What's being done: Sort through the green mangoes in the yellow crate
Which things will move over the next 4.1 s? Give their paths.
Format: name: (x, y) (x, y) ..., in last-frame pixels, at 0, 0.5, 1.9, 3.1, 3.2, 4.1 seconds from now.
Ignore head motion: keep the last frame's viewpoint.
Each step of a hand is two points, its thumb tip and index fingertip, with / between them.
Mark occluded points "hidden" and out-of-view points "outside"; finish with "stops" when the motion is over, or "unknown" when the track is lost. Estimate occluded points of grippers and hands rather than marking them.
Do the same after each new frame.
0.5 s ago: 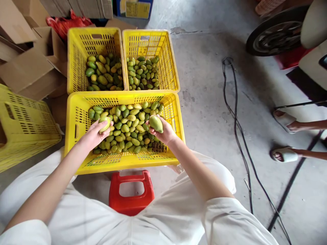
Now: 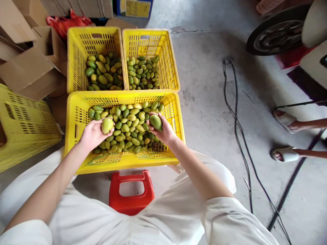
yellow-green mango: (107, 125) (99, 121) (93, 122) (95, 119) (98, 122) (97, 119)
left hand: (105, 121)/(110, 119) (95, 110)/(101, 117) (91, 110)/(97, 116) (91, 109)/(100, 115) (96, 112)/(101, 117) (94, 113)/(97, 116)
right hand: (156, 111)/(151, 116) (153, 116)/(147, 115) (160, 110)/(153, 116) (165, 108)/(159, 118) (158, 111)/(157, 116) (153, 115)/(153, 118)

